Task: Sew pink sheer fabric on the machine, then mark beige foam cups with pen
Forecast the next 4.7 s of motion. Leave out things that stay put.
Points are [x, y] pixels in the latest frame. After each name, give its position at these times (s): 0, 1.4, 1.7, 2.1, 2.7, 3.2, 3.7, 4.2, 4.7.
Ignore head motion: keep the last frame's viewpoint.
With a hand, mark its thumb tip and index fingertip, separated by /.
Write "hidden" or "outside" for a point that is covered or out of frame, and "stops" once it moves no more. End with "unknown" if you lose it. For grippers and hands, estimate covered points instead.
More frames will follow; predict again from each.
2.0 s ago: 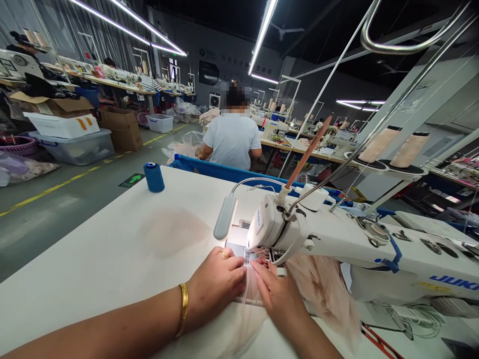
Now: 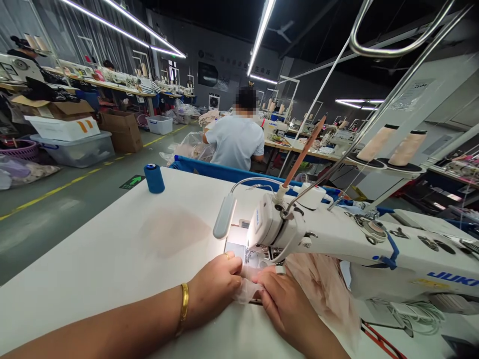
pink sheer fabric piece: [248, 286] [248, 265] [247, 278] [247, 278] [249, 258] [247, 275] [244, 262] [244, 262] [243, 253]
right hand: [265, 288]/[255, 289] [264, 269]/[254, 266] [256, 290]/[251, 296] [258, 299]/[250, 302] [261, 269]/[252, 265] [259, 292]/[247, 291] [261, 285]/[247, 277] [263, 283]/[248, 274] [261, 278]/[248, 262]

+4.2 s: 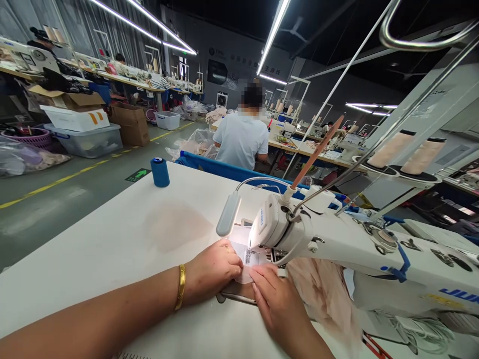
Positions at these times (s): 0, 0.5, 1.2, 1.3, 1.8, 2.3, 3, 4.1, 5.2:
pink sheer fabric piece: [244, 261] [244, 252] [248, 273] [249, 286] [248, 288] [248, 284] [244, 272] [243, 251] [174, 215]
thin stack of pink sheer fabric: [179, 227] [179, 227] [179, 227] [179, 227] [179, 227] [179, 227] [179, 227] [179, 227] [170, 217]
left hand: [236, 271]/[231, 284] [239, 259]/[233, 272] [238, 297]/[232, 288] [233, 282]/[228, 288] [240, 285]/[232, 295] [239, 277]/[235, 286] [239, 280]/[234, 293] unknown
right hand: [263, 284]/[247, 273] [261, 279]/[248, 261] [262, 287]/[246, 281] [268, 283]/[255, 285] [263, 294]/[251, 296] [266, 288]/[249, 279] [264, 292]/[247, 284] [267, 282]/[248, 261] [228, 290]/[217, 266]

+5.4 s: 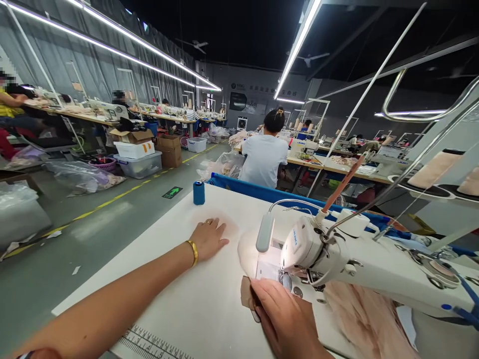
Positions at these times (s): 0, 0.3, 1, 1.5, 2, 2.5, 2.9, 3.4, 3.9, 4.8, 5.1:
pink sheer fabric piece: [249, 249] [257, 300] [247, 331] [252, 331] [258, 325] [266, 334] [269, 334] stops
thin stack of pink sheer fabric: [210, 228] [209, 229] [202, 233] [220, 221] [218, 216] stops
left hand: [226, 238]/[226, 227] [236, 286]/[240, 289] [210, 245]/[211, 245] [243, 237]/[240, 232] [264, 295]/[266, 285] [276, 294]/[268, 296] [282, 296]/[277, 306] [285, 301]/[279, 291] [284, 304]/[274, 297] [288, 308]/[282, 299] [287, 303]/[276, 301]
right hand: [262, 305]/[251, 282] [279, 337]/[260, 316] [289, 321]/[282, 330] [288, 320]/[282, 330] [293, 318]/[285, 323] [282, 297]/[280, 299] [281, 295]/[279, 298] [285, 295]/[283, 306] [285, 297]/[284, 310] [288, 298]/[285, 308] [289, 297]/[286, 308]

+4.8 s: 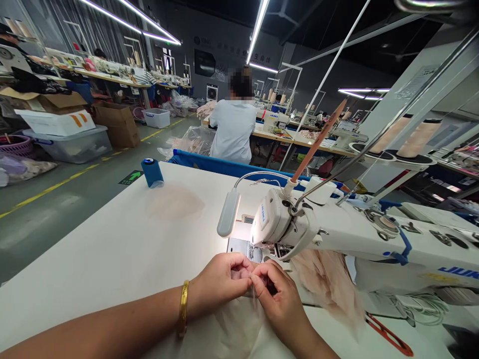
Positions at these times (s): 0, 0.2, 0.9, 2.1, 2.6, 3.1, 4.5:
pink sheer fabric piece: [238, 321] [239, 319] [240, 311] [243, 286] [252, 270] [251, 267] [248, 259]
left hand: [256, 285]/[250, 277] [255, 281]/[245, 280] [243, 272]/[247, 281] [250, 269]/[249, 272] [235, 275]/[242, 278] [245, 270]/[240, 280] [242, 271]/[241, 281]
right hand: [256, 275]/[253, 285] [257, 274]/[255, 284] [255, 264]/[255, 269] [267, 270]/[253, 260] [264, 271]/[256, 273] [264, 274]/[257, 277] [269, 278]/[252, 269]

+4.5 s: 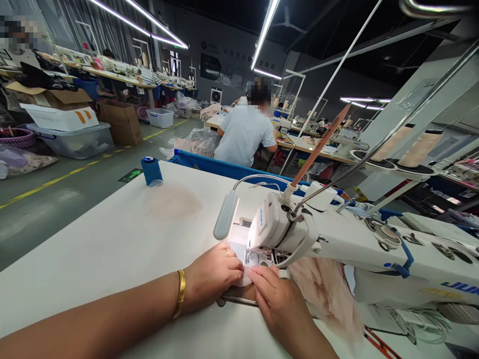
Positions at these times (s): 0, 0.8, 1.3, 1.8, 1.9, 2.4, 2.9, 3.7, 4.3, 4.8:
pink sheer fabric piece: [244, 264] [245, 257] [258, 280] [250, 279] [250, 279] [249, 277] [251, 275] [249, 274] [246, 263] [247, 253]
left hand: [238, 277]/[236, 287] [246, 276]/[240, 268] [236, 275]/[226, 279] [240, 284]/[239, 289] [241, 286]/[240, 291] [241, 286]/[240, 287] [240, 288]/[238, 287] [241, 299]/[237, 296] [240, 277]/[240, 280] [244, 283]/[243, 274]
right hand: [265, 285]/[248, 275] [267, 273]/[253, 257] [283, 277]/[267, 275] [268, 286]/[248, 279] [267, 287]/[247, 279] [259, 281]/[248, 265] [260, 282]/[247, 266] [262, 287]/[245, 279] [262, 287]/[243, 276] [260, 273]/[250, 268]

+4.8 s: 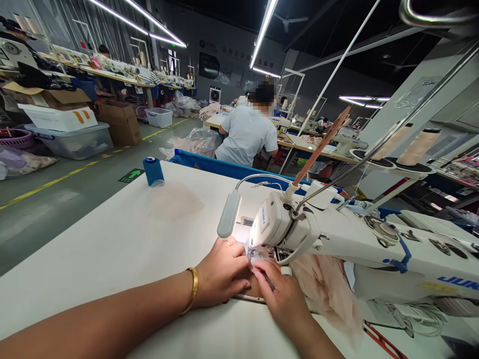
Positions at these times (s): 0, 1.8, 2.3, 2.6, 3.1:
pink sheer fabric piece: [249, 251] [241, 245] [178, 270] [148, 253] [140, 221]
left hand: [246, 281]/[245, 272] [251, 227]/[244, 230] [181, 255]/[187, 248] [147, 222]/[154, 225] [152, 189]/[156, 197]
right hand: [262, 270]/[252, 266] [264, 273]/[249, 256] [200, 282]/[195, 242] [155, 263]/[167, 256] [142, 217]/[151, 210]

